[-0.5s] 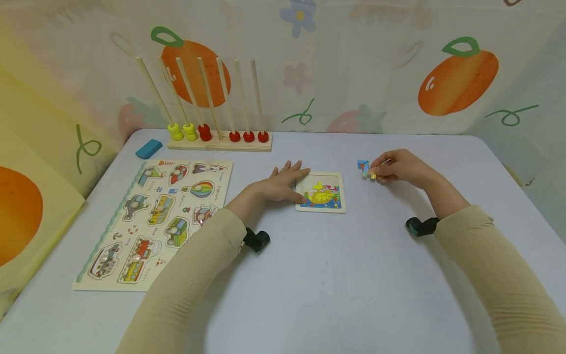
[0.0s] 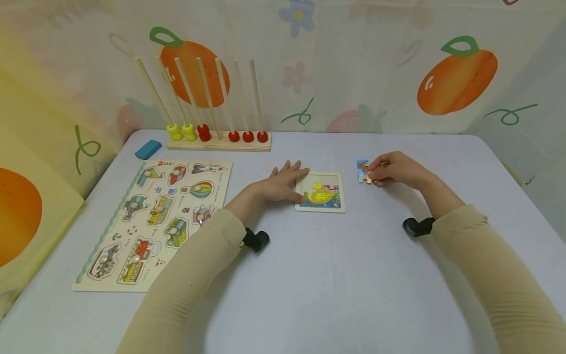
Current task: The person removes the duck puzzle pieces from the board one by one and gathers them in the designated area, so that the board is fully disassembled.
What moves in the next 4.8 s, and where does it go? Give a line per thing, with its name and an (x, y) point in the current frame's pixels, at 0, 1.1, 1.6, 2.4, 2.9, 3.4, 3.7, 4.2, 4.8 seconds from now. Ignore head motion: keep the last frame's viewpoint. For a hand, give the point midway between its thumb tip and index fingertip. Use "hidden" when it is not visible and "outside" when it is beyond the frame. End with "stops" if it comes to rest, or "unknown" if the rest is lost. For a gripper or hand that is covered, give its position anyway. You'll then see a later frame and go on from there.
right hand: (362, 174) (363, 176) (365, 174) (347, 171) (331, 176) (319, 182) (316, 186) stops

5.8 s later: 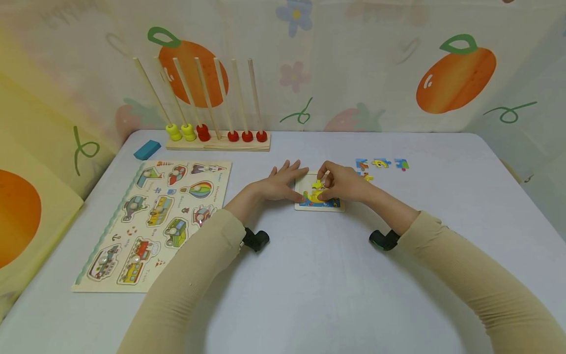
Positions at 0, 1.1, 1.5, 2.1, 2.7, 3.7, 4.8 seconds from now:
yellow duck-body puzzle piece: (317, 189) (318, 186) (318, 185) (323, 178) (344, 171) (377, 168) (383, 177)
right hand: (314, 188) (313, 183) (313, 183) (319, 175) (338, 167) (371, 163) (377, 171)

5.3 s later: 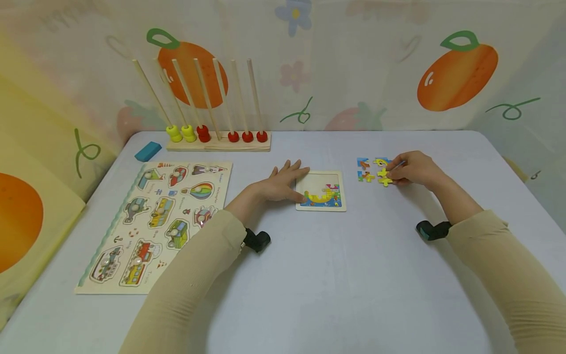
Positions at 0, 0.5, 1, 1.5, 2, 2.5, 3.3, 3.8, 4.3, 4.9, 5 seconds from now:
right hand: (380, 173) (381, 174) (382, 169) (377, 167) (361, 171) (349, 177) (328, 187) stops

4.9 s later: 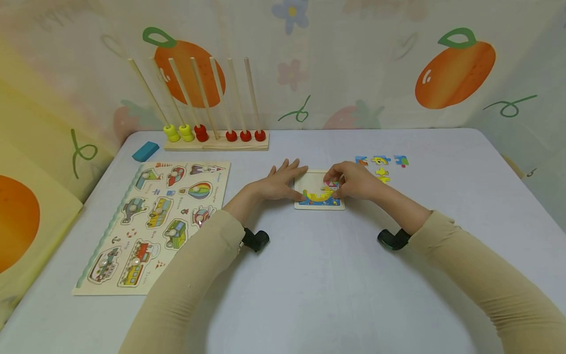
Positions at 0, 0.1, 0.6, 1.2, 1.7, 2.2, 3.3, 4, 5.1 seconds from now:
pink, red and yellow puzzle piece: (332, 186) (332, 185) (331, 184) (331, 184) (331, 183) (341, 175) (382, 168) (401, 167) (403, 174)
right hand: (324, 189) (324, 189) (324, 188) (322, 187) (323, 180) (333, 171) (373, 163) (393, 164) (399, 170)

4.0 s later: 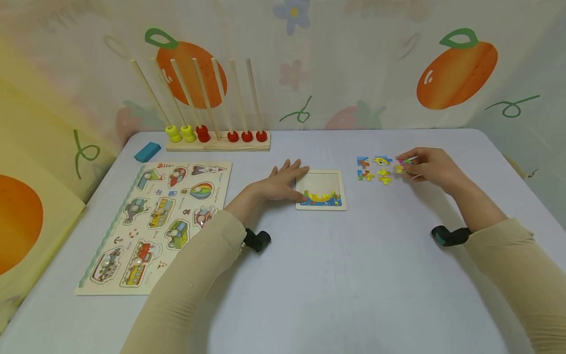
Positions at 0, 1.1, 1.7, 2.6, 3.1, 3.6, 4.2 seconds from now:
right hand: (394, 164) (401, 171) (402, 173) (403, 172) (403, 168) (384, 167) (353, 171)

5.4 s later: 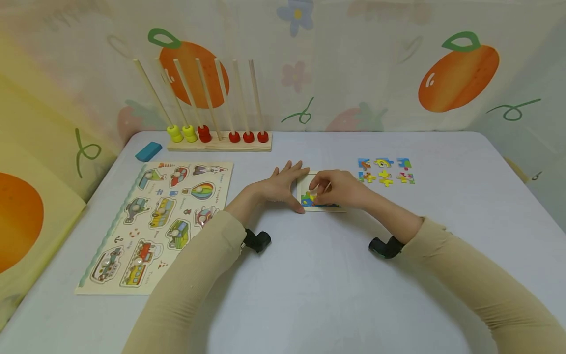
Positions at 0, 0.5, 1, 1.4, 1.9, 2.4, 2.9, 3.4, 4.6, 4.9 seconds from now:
blue and green corner puzzle piece: (308, 200) (308, 199) (308, 199) (308, 200) (308, 199) (308, 198) (309, 198) (310, 195) (343, 180) (353, 180)
right hand: (308, 196) (306, 199) (305, 199) (305, 199) (305, 197) (305, 194) (306, 190) (309, 185) (341, 173) (352, 173)

